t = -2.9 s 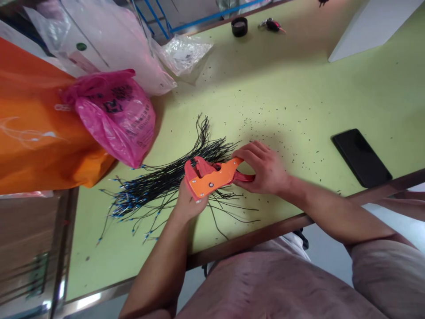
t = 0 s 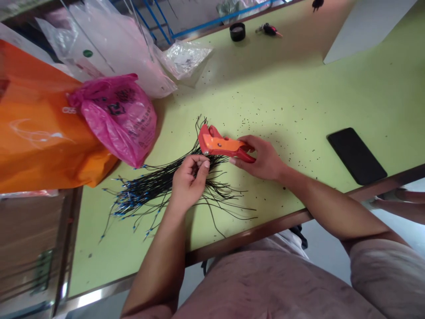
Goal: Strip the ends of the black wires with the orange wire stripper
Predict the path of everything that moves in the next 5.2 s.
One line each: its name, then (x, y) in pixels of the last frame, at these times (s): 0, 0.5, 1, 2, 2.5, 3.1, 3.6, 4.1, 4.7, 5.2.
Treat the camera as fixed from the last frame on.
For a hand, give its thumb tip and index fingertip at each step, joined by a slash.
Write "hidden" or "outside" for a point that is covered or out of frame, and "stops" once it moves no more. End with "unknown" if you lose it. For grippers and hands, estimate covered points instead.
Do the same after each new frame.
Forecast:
orange wire stripper: (224, 145) (215, 169) (213, 171) (215, 163) (249, 116) (257, 106) (255, 107) (249, 114) stops
black wire: (202, 161) (197, 165) (196, 165) (196, 175) (209, 168) hidden hidden hidden hidden hidden
left hand: (208, 164)/(207, 162) (215, 170)/(211, 167) (215, 173)/(209, 169) (215, 172)/(214, 174) (214, 171)/(218, 163) (193, 192)/(179, 156) (194, 181)/(193, 181) (200, 181)/(198, 183) (159, 184)/(153, 182) (125, 191)/(122, 189)
right hand: (227, 161)/(235, 147) (225, 177)/(227, 160) (225, 176)/(226, 159) (222, 173)/(238, 167) (239, 134)/(245, 139) (245, 126)/(249, 136) (243, 127)/(249, 135) (238, 135)/(244, 134) stops

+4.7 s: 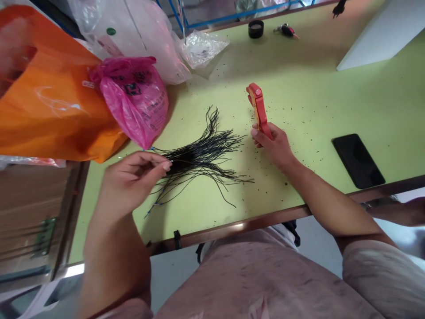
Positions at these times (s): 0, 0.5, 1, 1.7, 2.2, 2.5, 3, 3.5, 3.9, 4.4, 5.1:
orange wire stripper: (259, 110) (260, 108) (258, 110) (262, 109) (266, 110) (264, 112) (262, 114) (250, 104) (250, 112) (246, 121) (240, 128)
black wire: hidden hidden hidden (220, 124) (225, 132) (233, 151) (233, 135) (231, 132) (225, 127) (216, 124) (208, 123)
left hand: (170, 164)/(164, 162) (134, 169)/(130, 167) (196, 171)/(193, 142) (218, 123)/(209, 127) (226, 133)/(222, 138) (231, 149)/(229, 153) (230, 137)/(229, 139) (232, 132)/(232, 133) (226, 128)/(226, 129) (220, 123)/(218, 130) (211, 123)/(213, 129)
right hand: (247, 129)/(252, 130) (249, 129)/(253, 131) (247, 130)/(251, 131) (250, 128)/(255, 128) (254, 126)/(260, 127) (252, 128)/(261, 132) (251, 135)/(259, 133) (244, 128)/(247, 121) (244, 133)/(244, 127) (251, 139)/(236, 141) (247, 146)/(236, 151)

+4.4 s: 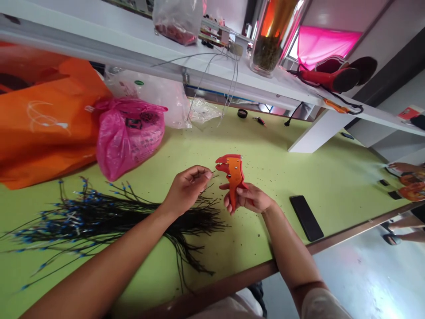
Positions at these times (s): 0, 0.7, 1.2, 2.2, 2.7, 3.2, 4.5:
orange wire stripper: (234, 175) (229, 181) (228, 181) (226, 177) (226, 177) (227, 177) (247, 164)
black wire: (211, 174) (205, 173) (202, 171) (201, 171) (201, 171) (201, 171) (198, 163)
left hand: (215, 175)/(209, 178) (209, 174)/(206, 177) (208, 174)/(205, 177) (202, 173)/(200, 179) (202, 173)/(201, 178) (202, 173)/(200, 179) (202, 165)/(200, 165)
right hand: (237, 191)/(220, 189) (234, 197)/(220, 199) (234, 199)/(220, 194) (222, 201)/(223, 202) (224, 205)/(220, 200) (223, 205)/(222, 201) (232, 186)/(229, 178)

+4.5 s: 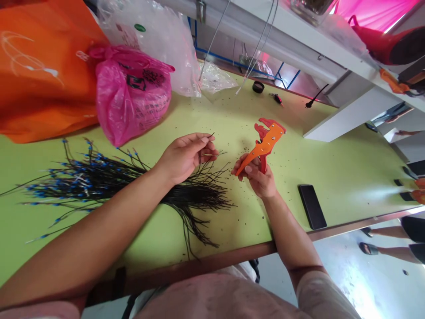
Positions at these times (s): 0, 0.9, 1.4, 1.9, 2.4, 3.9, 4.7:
orange wire stripper: (264, 146) (254, 147) (260, 144) (268, 142) (269, 140) (246, 159) (243, 158)
small bunch of black wires: hidden (213, 171) (213, 171) (216, 167) hidden (208, 142) (202, 142)
left hand: (214, 141)/(211, 140) (216, 150)/(212, 137) (204, 147)/(206, 144) (215, 175)/(205, 163) unknown
right hand: (245, 168)/(241, 159) (234, 164)/(237, 160) (241, 159)/(244, 156) (247, 157)/(249, 154) (247, 156)/(249, 153) (243, 191)/(235, 182) (231, 186)/(237, 190)

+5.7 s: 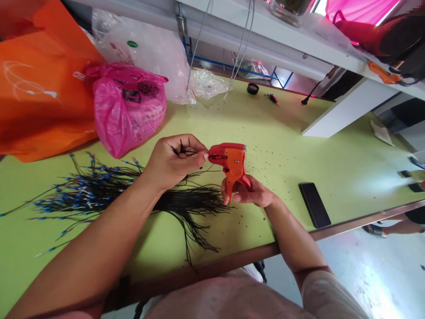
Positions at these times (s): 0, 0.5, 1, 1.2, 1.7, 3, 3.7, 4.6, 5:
orange wire stripper: (234, 166) (236, 161) (260, 150) (266, 150) (267, 153) (236, 163) (232, 163) (238, 160) (237, 165)
small bunch of black wires: (183, 152) (183, 153) (185, 151) (195, 157) (209, 166) (192, 151) (192, 152) (191, 156) (188, 156)
left hand: (218, 161)/(203, 156) (217, 159)/(205, 157) (212, 147)/(204, 148) (220, 151)/(214, 153) (232, 159)/(225, 163) (216, 143)/(207, 141) (215, 148)/(203, 142) (220, 154)/(206, 159) (215, 156)/(203, 161)
right hand: (233, 201)/(223, 191) (228, 187)/(233, 197) (246, 174)/(234, 170) (240, 176)/(239, 166) (236, 177)/(235, 170) (230, 199)/(224, 188) (220, 190)/(228, 201) (228, 192)/(231, 195) (233, 197)/(223, 191)

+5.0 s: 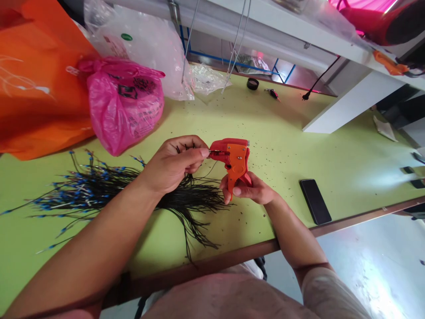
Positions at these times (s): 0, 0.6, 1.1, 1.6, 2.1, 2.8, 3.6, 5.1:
orange wire stripper: (236, 161) (235, 162) (238, 159) (275, 142) (275, 141) (277, 139) (278, 136) (243, 149)
small bunch of black wires: (186, 152) (186, 151) (184, 152) (207, 168) (204, 167) stops
left hand: (213, 153)/(202, 157) (217, 152)/(197, 160) (217, 152)/(200, 160) (229, 159)/(226, 164) unknown
right hand: (232, 194)/(222, 188) (224, 185)/(231, 197) (224, 184)/(235, 194) (248, 166)/(245, 155) (246, 156)/(248, 152) (249, 154)/(249, 151) (248, 155)/(249, 149) (228, 180)/(227, 166)

